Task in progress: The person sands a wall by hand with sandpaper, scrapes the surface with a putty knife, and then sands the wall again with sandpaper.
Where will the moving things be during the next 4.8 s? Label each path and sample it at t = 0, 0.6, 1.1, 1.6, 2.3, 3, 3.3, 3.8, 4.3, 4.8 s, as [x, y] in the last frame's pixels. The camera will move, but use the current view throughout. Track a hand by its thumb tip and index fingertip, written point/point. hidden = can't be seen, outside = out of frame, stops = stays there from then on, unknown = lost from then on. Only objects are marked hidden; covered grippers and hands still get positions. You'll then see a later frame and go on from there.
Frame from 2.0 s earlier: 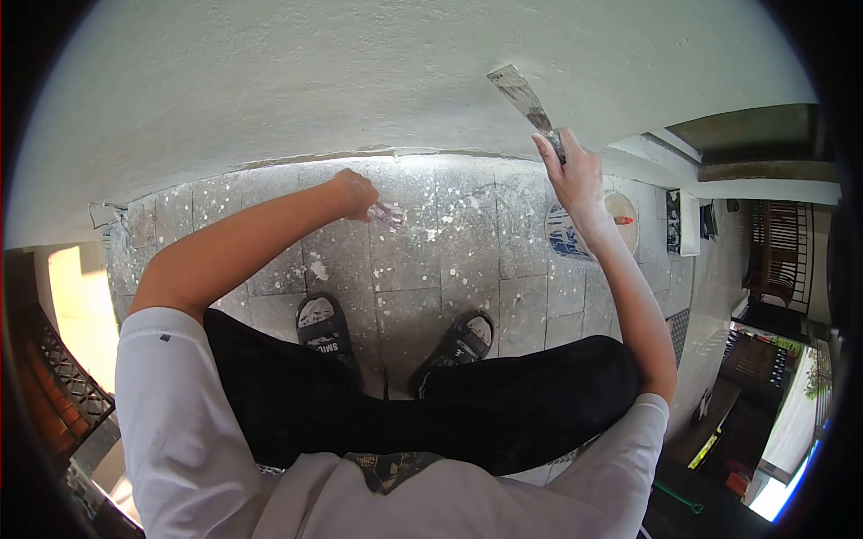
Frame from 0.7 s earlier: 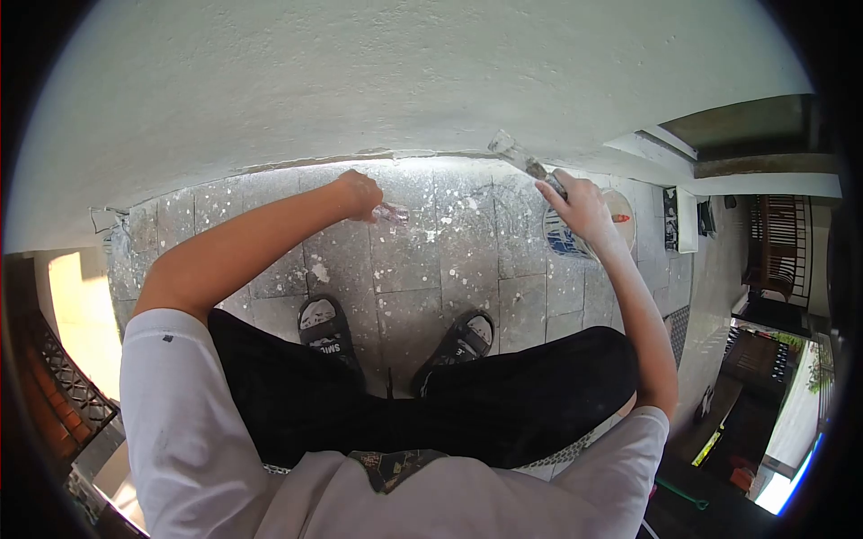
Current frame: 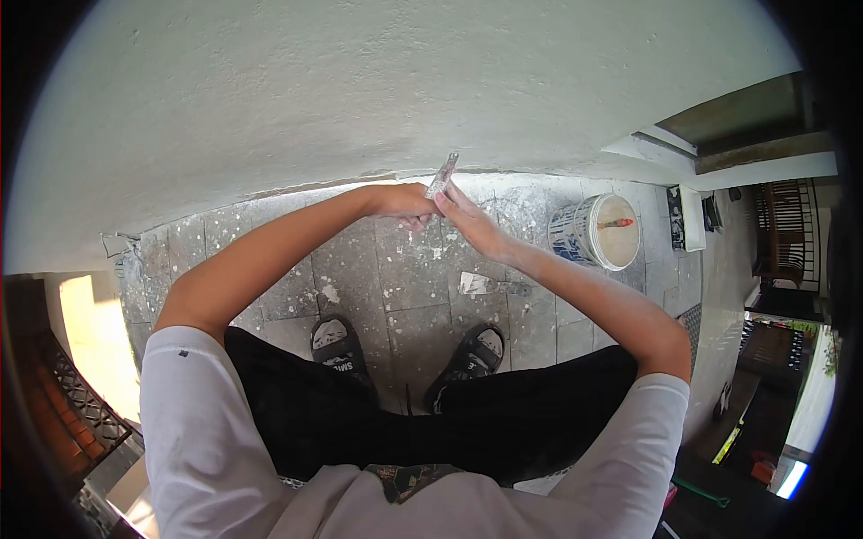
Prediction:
dusty reddish sandpaper piece: [442, 177] [431, 166] [499, 112] [437, 94] [433, 100] [410, 109] [477, 109] [426, 193] [395, 248] [406, 223]
left hand: [441, 210]/[425, 220] [413, 209]/[418, 205] [402, 232]/[407, 212] [407, 366]/[417, 322] [432, 339]/[451, 300] [427, 341]/[441, 303] [412, 352]/[424, 309] [430, 202]/[482, 160] [354, 179]/[389, 154] [377, 177]/[398, 158]
right hand: [437, 196]/[441, 176] [403, 177]/[430, 164] [485, 102]/[525, 103] [416, 90]/[470, 90] [432, 88]/[476, 92] [401, 105]/[441, 93] [466, 101]/[495, 97] [292, 255]/[291, 247] [384, 243]/[389, 241] [442, 159]/[484, 128]

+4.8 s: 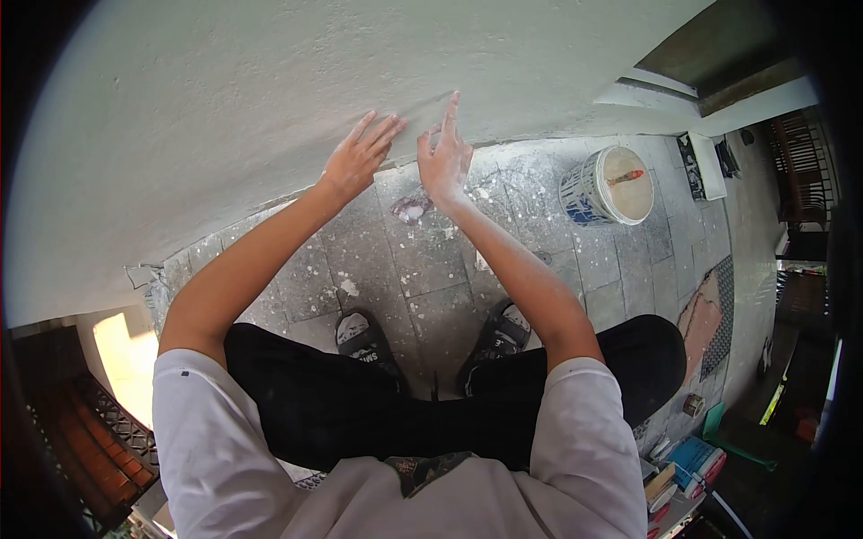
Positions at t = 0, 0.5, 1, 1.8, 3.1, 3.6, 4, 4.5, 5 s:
metal putty knife with dark handle: [541, 257] [541, 257] [541, 257] [514, 255] [516, 116] [524, 117] [521, 119] [512, 124] [499, 129]
left hand: [369, 165]/[386, 144] [366, 168]/[378, 149] [365, 176]/[374, 158] [374, 215]/[376, 193] [404, 348]/[419, 299] [413, 336]/[430, 284] [412, 334]/[427, 284] [406, 336]/[424, 286] [403, 336]/[424, 282]
right hand: [427, 135]/[460, 97] [417, 147]/[447, 107] [425, 193]/[421, 165] [543, 265]/[533, 241] [545, 133]/[548, 120] [546, 134]/[549, 123] [545, 135]/[549, 124] [532, 137]/[536, 125] [522, 144]/[527, 132]

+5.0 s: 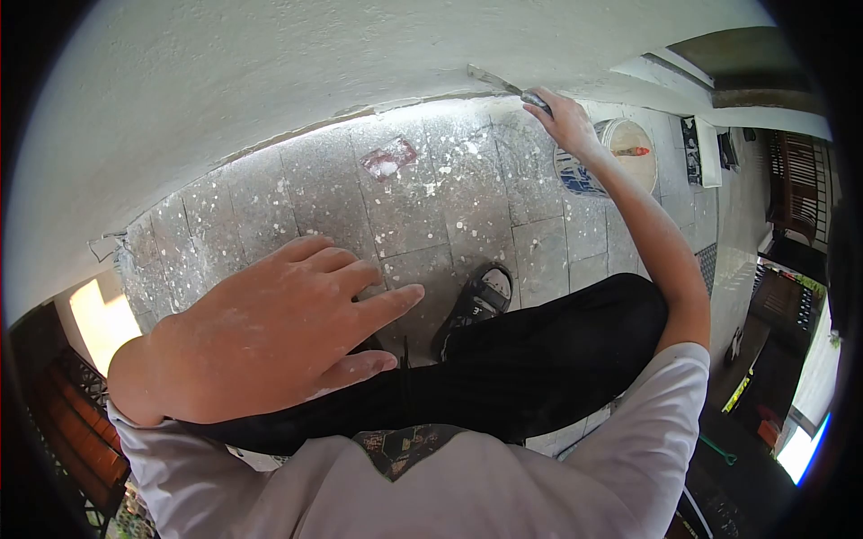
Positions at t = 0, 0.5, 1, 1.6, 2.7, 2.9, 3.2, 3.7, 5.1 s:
metal putty knife with dark handle: [507, 86] [502, 88] [497, 89] [501, 94] [503, 99] [524, 100] [487, 97] [493, 99] [460, 104]
left hand: [383, 365]/[409, 291] [386, 352]/[409, 276] [393, 356]/[411, 279] [400, 353]/[424, 276] [394, 346]/[419, 266] unknown
right hand: [527, 103]/[534, 90] [523, 107]/[530, 96] [518, 108]/[527, 99] [520, 114]/[529, 97] [519, 114]/[528, 105] [540, 116]/[548, 110] [504, 110]/[511, 99] [511, 113]/[519, 106] [480, 116]/[486, 109]

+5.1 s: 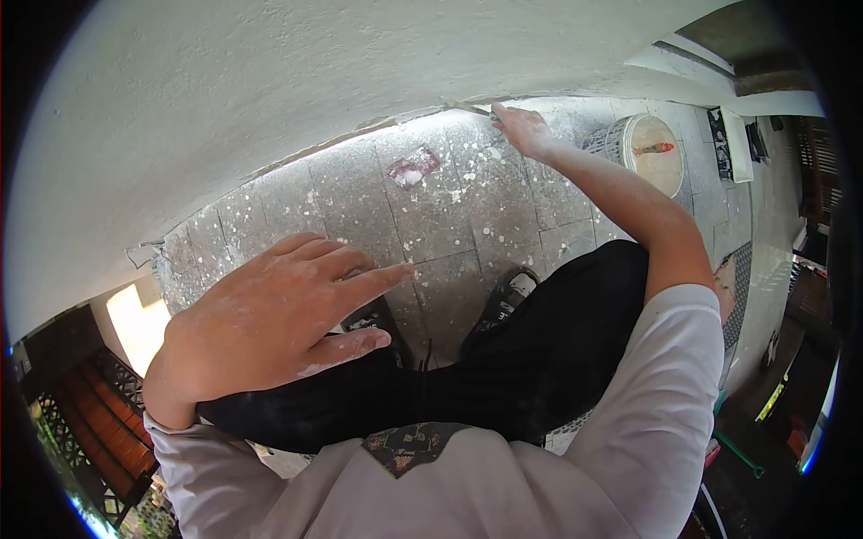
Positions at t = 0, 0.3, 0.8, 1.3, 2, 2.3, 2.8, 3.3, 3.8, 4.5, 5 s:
metal putty knife with dark handle: [476, 110] [508, 107] [462, 111] [531, 126] [520, 131] [475, 114] [500, 117] [485, 102] [504, 92] [505, 96] [508, 101]
left hand: [377, 342]/[401, 265] [371, 334]/[395, 258] [384, 402]/[400, 323] [373, 371]/[377, 287] [354, 365]/[356, 279] [349, 364]/[347, 281] [346, 367]/[347, 278] [360, 378]/[359, 289] [362, 376]/[365, 289] [378, 377]/[380, 292] [380, 384]/[382, 300]
right hand: [497, 121]/[503, 113] [528, 121]/[534, 113] [485, 123]/[490, 116] [550, 142]/[558, 138] [534, 144]/[546, 137] [493, 128]/[501, 120] [519, 131]/[524, 120] [514, 113]/[508, 111] [529, 103]/[525, 101] [534, 115]/[527, 110] [535, 122]/[530, 118]

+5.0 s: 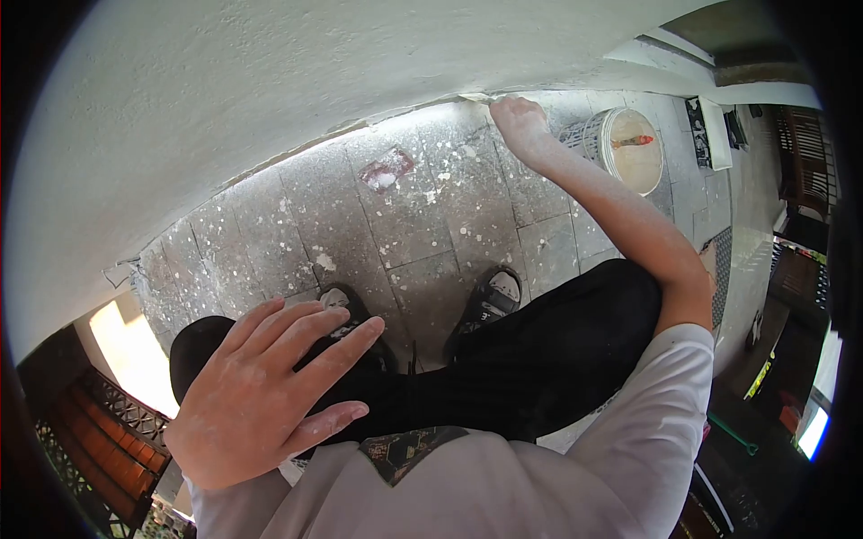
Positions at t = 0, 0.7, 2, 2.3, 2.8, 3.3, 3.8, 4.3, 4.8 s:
metal putty knife with dark handle: [483, 98] [493, 93] [509, 97] [508, 100] [411, 102] [410, 110] [350, 126] [358, 127] [368, 128]
left hand: [368, 413]/[362, 328] [366, 409]/[359, 325] [385, 421]/[381, 341] [379, 418]/[375, 332] [369, 442]/[372, 362] [352, 448]/[350, 373] [363, 461]/[368, 386] [348, 467]/[350, 399] [340, 464]/[340, 402]
right hand: [511, 119]/[506, 115] [518, 107]/[513, 105] [527, 103]/[526, 100] [524, 101]/[525, 96] [435, 118]/[451, 110] [429, 123]/[445, 111] [370, 134]/[387, 120] [376, 140]/[395, 128] [387, 141]/[405, 130]

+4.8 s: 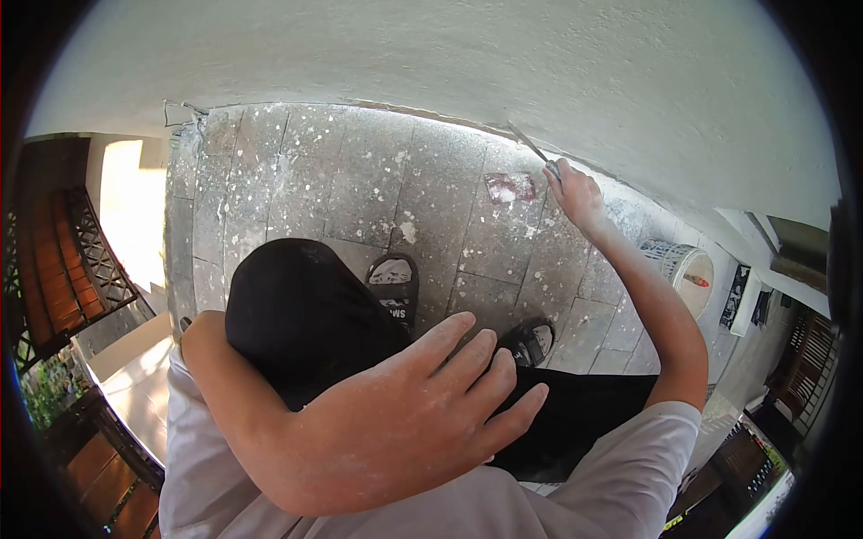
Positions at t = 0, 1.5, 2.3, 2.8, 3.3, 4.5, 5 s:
metal putty knife with dark handle: [535, 150] [449, 121] [370, 103] [538, 174] [343, 117] [297, 114] [296, 109]
left hand: [474, 450]/[535, 390] [464, 431]/[515, 392] [437, 357]/[471, 308] [300, 226]/[331, 148] [245, 311]/[229, 321] stops
right hand: [546, 171]/[561, 172] [468, 145]/[482, 139] [384, 120]/[399, 115] [539, 185]/[546, 171] [349, 129]/[363, 117] [302, 127]/[316, 120] [303, 123]/[317, 116]

